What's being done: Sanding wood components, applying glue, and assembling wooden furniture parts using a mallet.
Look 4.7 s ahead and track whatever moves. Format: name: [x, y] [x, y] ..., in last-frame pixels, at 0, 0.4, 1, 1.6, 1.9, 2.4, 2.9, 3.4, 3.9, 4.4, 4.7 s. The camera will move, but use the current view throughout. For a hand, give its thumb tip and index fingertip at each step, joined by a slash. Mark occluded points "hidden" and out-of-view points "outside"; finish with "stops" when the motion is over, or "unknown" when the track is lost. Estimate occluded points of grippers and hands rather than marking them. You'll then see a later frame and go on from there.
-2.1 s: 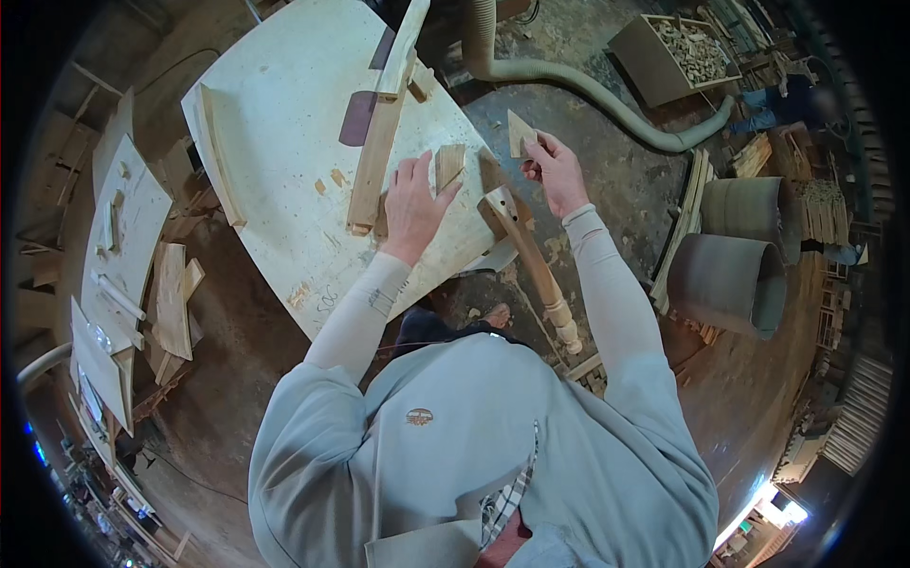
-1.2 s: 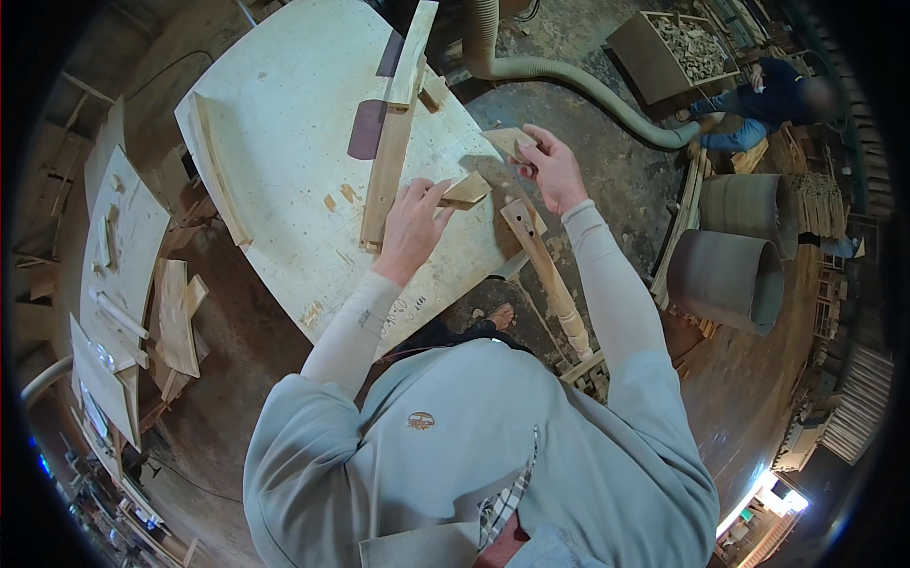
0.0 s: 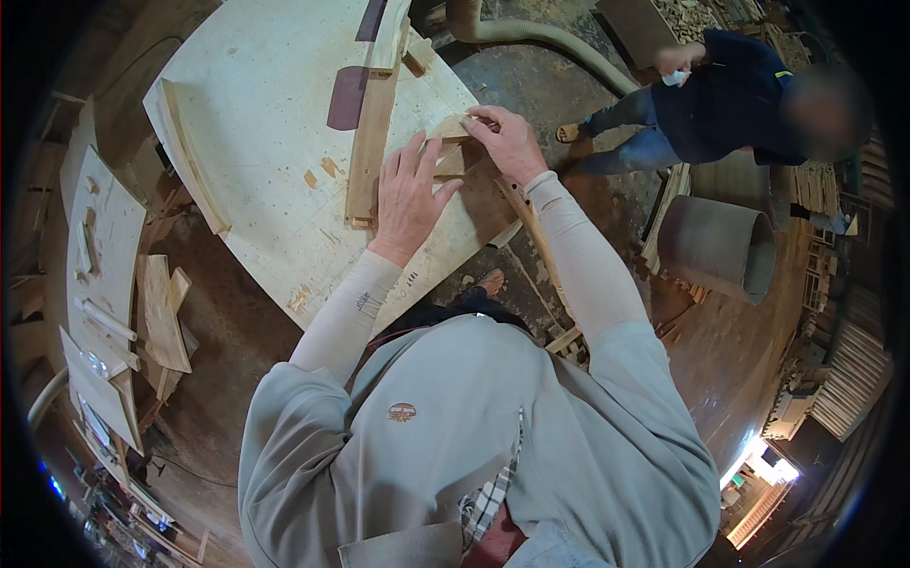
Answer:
angled wooden corner block: [452, 129] [422, 29] stops
curved wooden rail: [189, 159] [189, 159] [189, 159] [189, 159] [189, 159] [189, 159] [185, 146] [307, 138] [316, 130] stops
left hand: [456, 180]/[439, 139] [447, 196]/[433, 154] [441, 216]/[432, 179] [422, 253]/[398, 221] [423, 251]/[395, 220] [425, 257]/[398, 226] [216, 183]/[193, 193] [314, 203]/[319, 191] [312, 208]/[292, 193] [327, 207]/[295, 192] [327, 207]/[297, 192]
right hand: [468, 123]/[472, 113] [476, 152]/[479, 136] [528, 261]/[542, 239] [544, 280]/[566, 249] [537, 281]/[557, 248] [540, 277]/[557, 248] [551, 276]/[567, 252] stops

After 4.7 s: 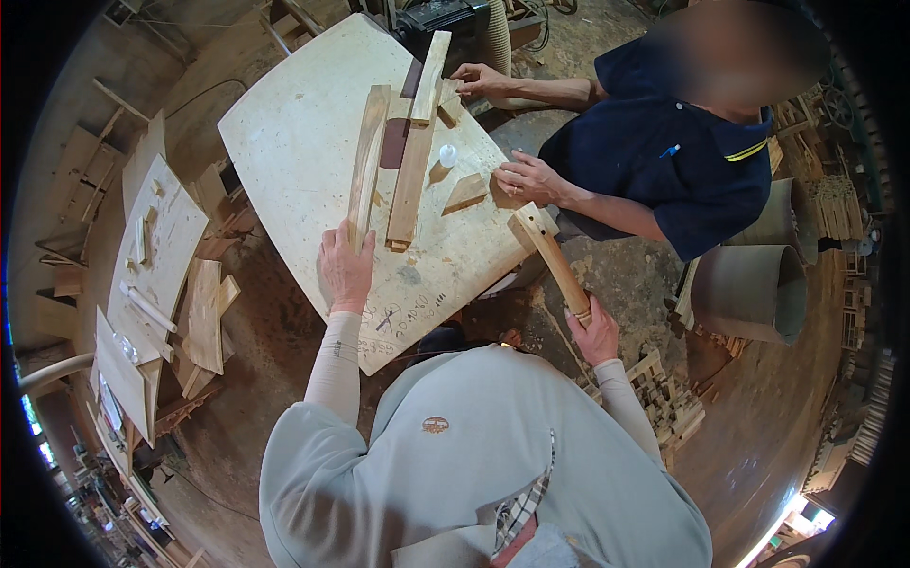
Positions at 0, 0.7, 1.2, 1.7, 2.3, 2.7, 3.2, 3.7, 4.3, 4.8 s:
left hand: [371, 237]/[346, 221] [370, 236]/[345, 222] [366, 229]/[343, 222] [349, 218]/[337, 213] [345, 222]/[338, 213] [346, 224]/[336, 215] [344, 229]/[335, 220] [340, 227]/[336, 215] [347, 233]/[339, 222] [353, 270]/[334, 259]
right hand: [569, 314]/[589, 292] [570, 313]/[587, 292] [570, 316]/[587, 296] [570, 317]/[587, 295] [540, 244]/[544, 218] [479, 90]/[471, 88] [470, 111]/[462, 107] [472, 91]/[464, 85] [519, 138]/[515, 119] [567, 304]/[574, 280]

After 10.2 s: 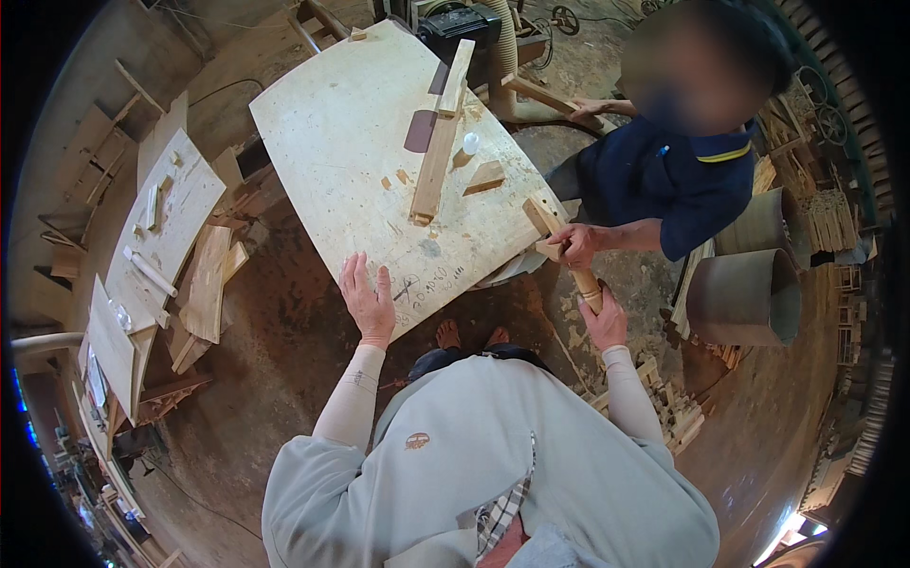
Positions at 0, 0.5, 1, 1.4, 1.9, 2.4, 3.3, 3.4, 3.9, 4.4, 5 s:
left hand: [383, 269]/[361, 254] [383, 272]/[361, 256] [326, 394]/[308, 391] [479, 437]/[477, 429] [445, 412]/[436, 414] [434, 384]/[426, 384] [401, 359]/[395, 360] [402, 362]/[396, 363] [406, 357]/[402, 355] [403, 359]/[398, 359] [400, 350]/[400, 352]
right hand: [582, 300]/[600, 279] [583, 300]/[602, 278] [586, 304]/[601, 280] [574, 304]/[583, 278] [566, 306]/[574, 275] [575, 308]/[584, 279] [581, 308]/[593, 286] stops

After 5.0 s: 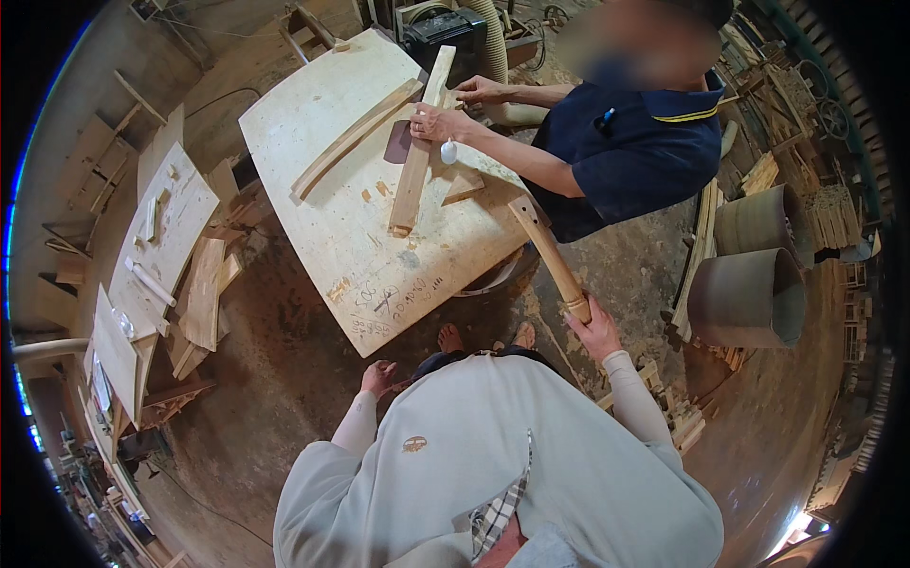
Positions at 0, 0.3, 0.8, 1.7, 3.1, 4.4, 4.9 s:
right hand: [569, 315]/[582, 290] [567, 314]/[581, 289] [569, 315]/[584, 291] [577, 309]/[591, 285] [592, 407]/[593, 376] [559, 412]/[551, 387] unknown

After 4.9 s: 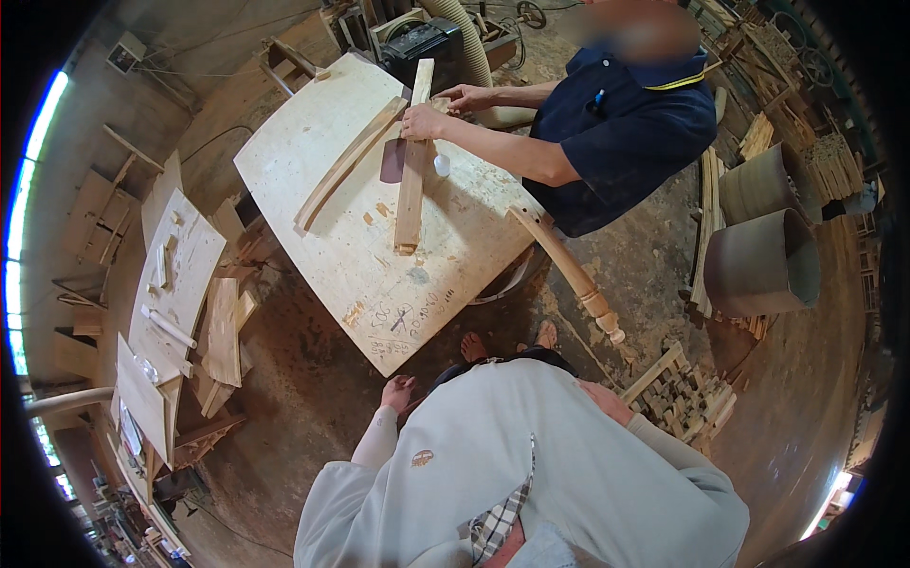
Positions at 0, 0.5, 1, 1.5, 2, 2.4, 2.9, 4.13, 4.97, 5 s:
left hand: [415, 377]/[412, 377] [419, 377]/[416, 378] [417, 376]/[414, 375] [416, 375]/[413, 373] [416, 378]/[412, 376] [416, 376]/[415, 376] [415, 378]/[413, 378] [420, 380]/[415, 381] [443, 169]/[418, 165] [440, 164]/[415, 162]

